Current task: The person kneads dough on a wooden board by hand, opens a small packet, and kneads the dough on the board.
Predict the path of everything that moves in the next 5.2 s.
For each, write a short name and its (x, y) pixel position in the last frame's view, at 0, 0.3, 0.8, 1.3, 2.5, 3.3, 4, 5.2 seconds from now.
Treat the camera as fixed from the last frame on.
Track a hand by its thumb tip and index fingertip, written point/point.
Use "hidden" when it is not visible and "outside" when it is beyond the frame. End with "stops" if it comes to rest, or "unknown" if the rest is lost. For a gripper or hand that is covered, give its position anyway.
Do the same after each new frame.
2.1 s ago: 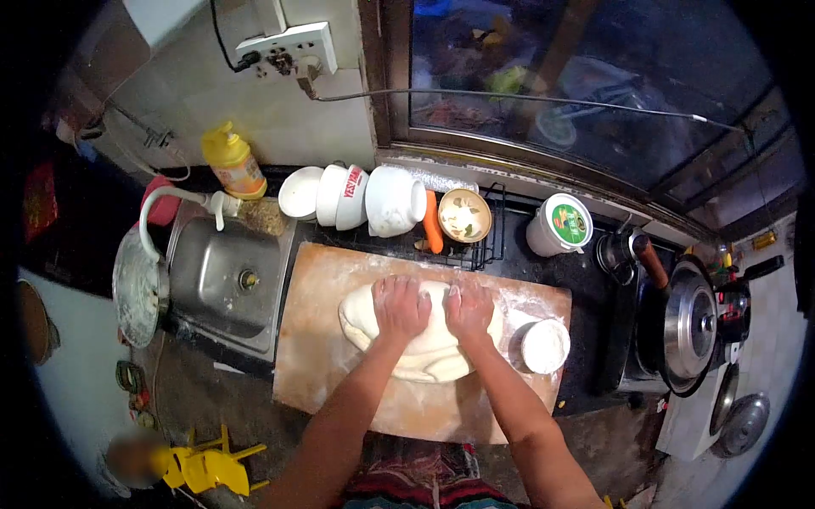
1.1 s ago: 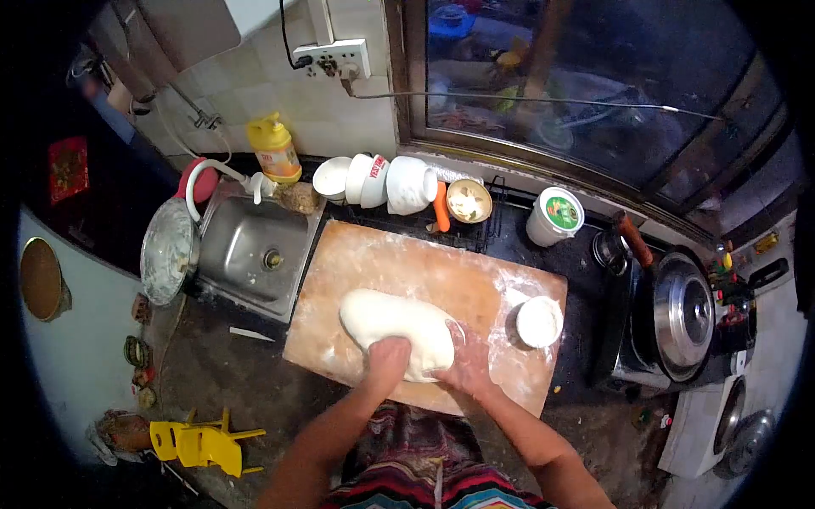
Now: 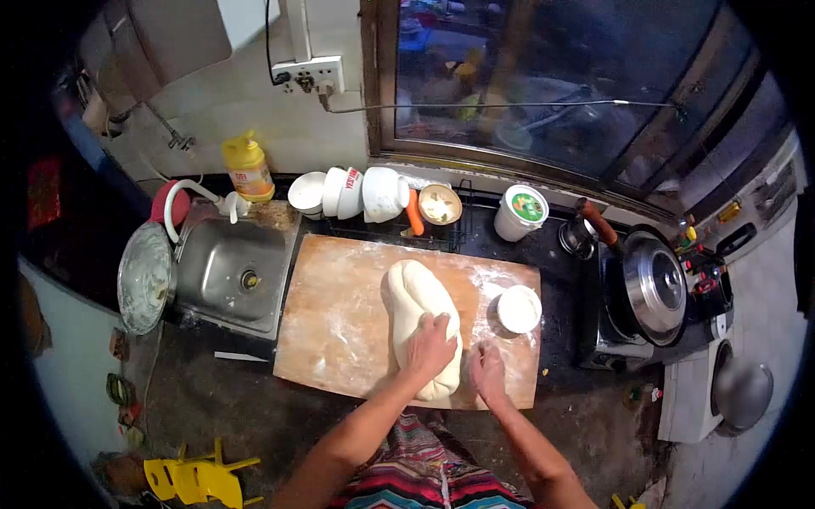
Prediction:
large lump of pale dough: (424, 327) (428, 323) (419, 317) (429, 362) (429, 344) (412, 311) (417, 357) (400, 321)
left hand: (453, 336)/(447, 318) (411, 285)/(402, 280) (422, 271)/(409, 254) (439, 389)/(433, 374) (442, 315)/(426, 309) (420, 284)/(411, 270) (407, 392)/(408, 386) (393, 338)/(378, 329)
right hand: (464, 354)/(466, 351) (426, 337)/(430, 344) (403, 315)/(410, 326) (437, 360)/(440, 336) (443, 379)/(448, 356) (439, 317)/(451, 281) (454, 411)/(442, 384) (427, 341)/(433, 332)

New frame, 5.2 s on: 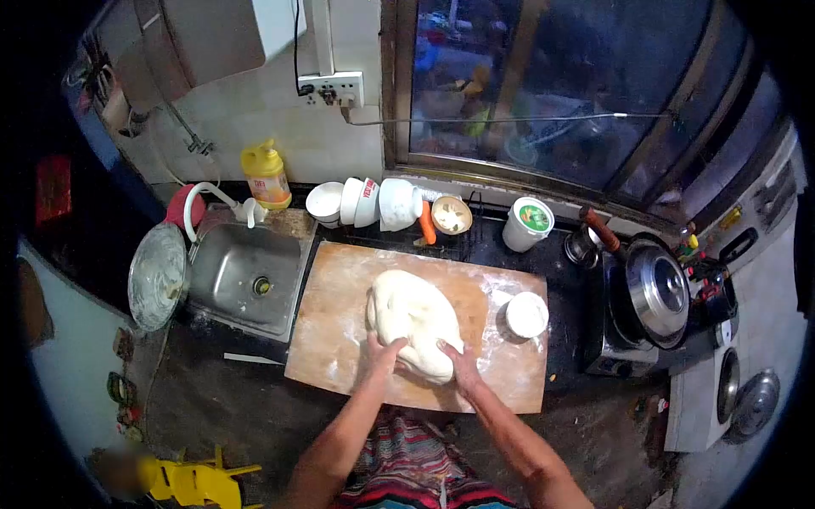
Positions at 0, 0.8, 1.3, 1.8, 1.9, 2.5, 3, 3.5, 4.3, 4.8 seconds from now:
large lump of pale dough: (413, 324) (441, 315) (445, 303) (447, 354) (451, 354) (437, 303) (445, 334) (438, 338) (437, 321) (425, 350)
left hand: (407, 339)/(392, 332) (454, 292)/(440, 264) (446, 273)/(439, 264) (456, 376)/(450, 365) (453, 367)/(442, 349) (438, 274)/(427, 267) (449, 305)/(434, 299) (442, 348)/(430, 325) (437, 311)/(428, 301) (429, 374)/(429, 375)
right hand: (439, 343)/(444, 337) (444, 324)/(447, 328) (438, 302)/(440, 304) (447, 356)/(450, 335) (447, 367)/(451, 343) (442, 270)/(445, 262) (457, 362)/(457, 348) (453, 348)/(455, 322) (462, 320)/(464, 303) (456, 388)/(461, 340)

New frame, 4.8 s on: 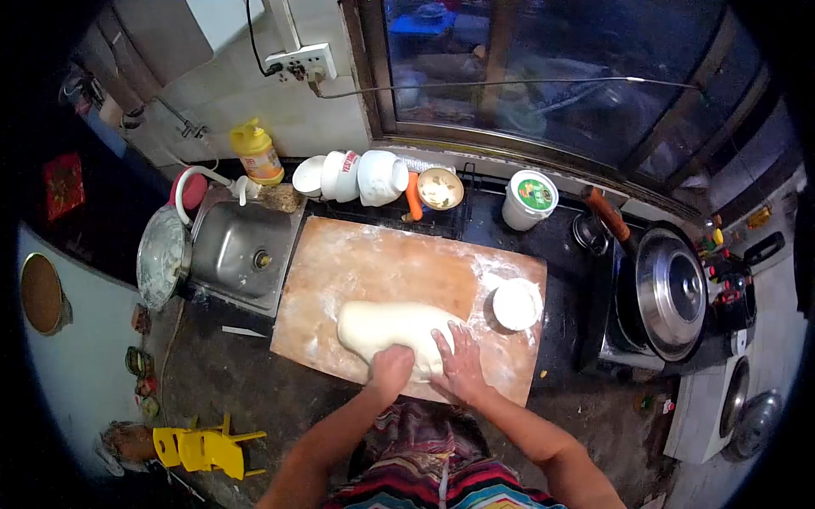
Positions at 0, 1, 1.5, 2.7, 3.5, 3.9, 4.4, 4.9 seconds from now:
large lump of pale dough: (400, 335) (387, 317) (415, 312) (425, 358) (417, 313) (416, 361) (407, 310) (402, 317)
left hand: (404, 360)/(404, 360) (402, 316)/(384, 292) (401, 283)/(396, 274) (427, 380)/(420, 354) (422, 264)/(414, 267) (421, 374)/(412, 346) (416, 293)/(409, 274) (412, 270)/(400, 280)
right hand: (427, 378)/(435, 329) (418, 334)/(406, 337) (407, 328)/(419, 337) (427, 383)/(429, 357) (427, 287)/(438, 278) (436, 395)/(438, 352) (430, 322)/(443, 281) (417, 343)/(432, 304)

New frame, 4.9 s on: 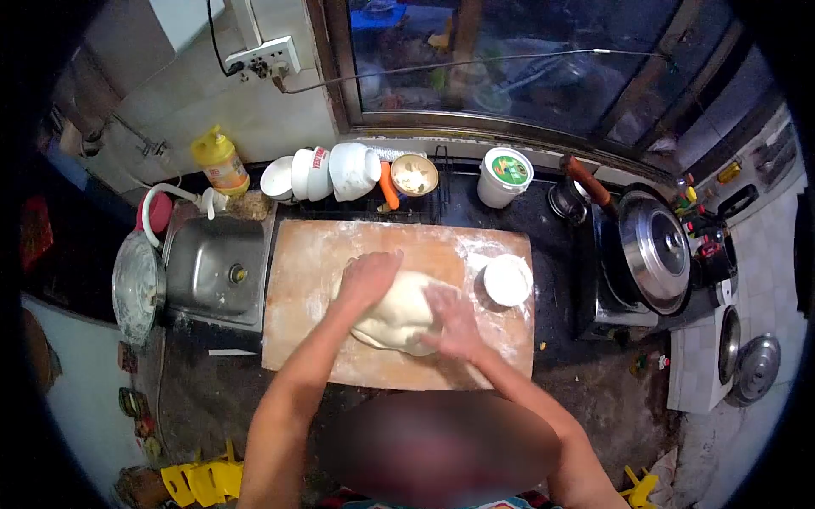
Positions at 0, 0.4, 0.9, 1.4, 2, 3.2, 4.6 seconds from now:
large lump of pale dough: (397, 309) (388, 339) (383, 284) (373, 303) (420, 301) (396, 343) (381, 345)
left hand: (401, 259)/(388, 272) (405, 354)/(396, 329) (402, 245)/(399, 236) (365, 314)/(348, 309) (417, 290)/(406, 296) (398, 378)/(386, 360) (391, 367)/(372, 346)
right hand: (417, 333)/(426, 291) (428, 381)/(421, 328) (410, 292)/(437, 259) (398, 311)/(398, 315) (421, 322)/(428, 325) (396, 365)/(392, 340) (404, 360)/(395, 337)

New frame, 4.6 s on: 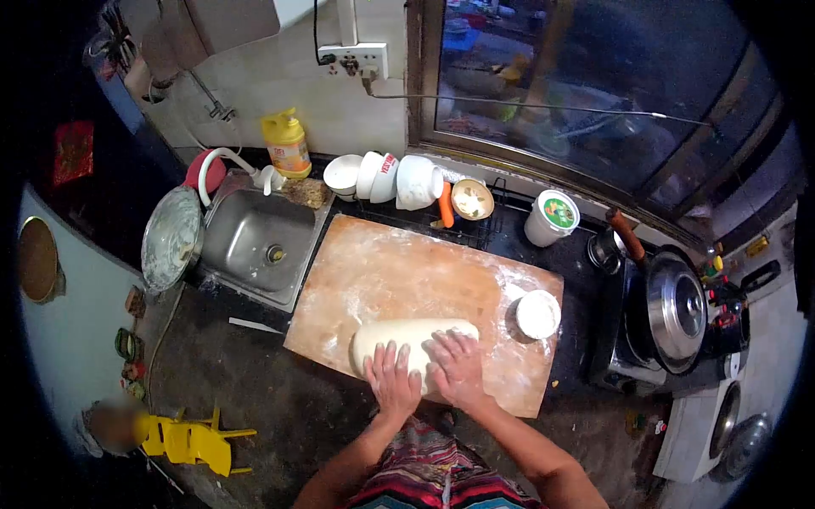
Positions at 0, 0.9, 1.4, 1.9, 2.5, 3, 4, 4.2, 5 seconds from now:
large lump of pale dough: (414, 349) (396, 285) (386, 351) (391, 301) (371, 314) (347, 311) (341, 308) (344, 307) (420, 318)
left hand: (416, 372)/(405, 348) (389, 249)/(390, 249) (395, 361)/(387, 337) (356, 246)/(370, 244) (343, 313)/(314, 306) (333, 331)/(319, 309) (324, 331)/(304, 310) (334, 324)/(314, 304) (405, 347)/(392, 324)
right hand: (433, 367)/(430, 343) (412, 256)/(416, 254) (429, 389)/(425, 347) (418, 307)/(439, 282) (448, 353)/(455, 340) (527, 314)/(526, 307) (468, 315)/(480, 292) (450, 307)/(465, 294) (453, 338)/(462, 321)

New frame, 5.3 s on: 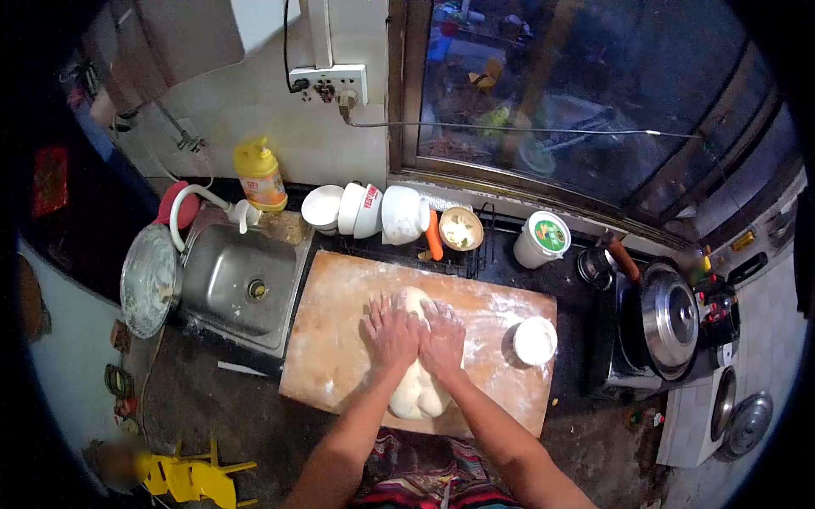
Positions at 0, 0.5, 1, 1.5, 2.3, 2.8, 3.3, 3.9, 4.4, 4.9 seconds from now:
large lump of pale dough: (415, 355) (416, 327) (432, 389) (422, 355) (430, 379) (420, 371) (414, 312) (410, 394) (409, 331) (396, 336)
left hand: (413, 318)/(399, 296) (416, 270)/(407, 266) (441, 373)/(426, 354) (428, 346)/(417, 323) (426, 356)/(413, 343) (413, 375)/(401, 352) (401, 271)/(394, 275) (417, 407)/(413, 385) (424, 303)/(419, 288) (378, 362)/(380, 356)
right hand: (423, 325)/(429, 302) (435, 280)/(440, 270) (472, 388)/(470, 368) (433, 341)/(432, 318) (450, 411)/(445, 396) (433, 380)/(435, 350) (432, 284)/(438, 282) (448, 425)/(446, 387) (439, 342)/(458, 313) (427, 347)/(441, 349)

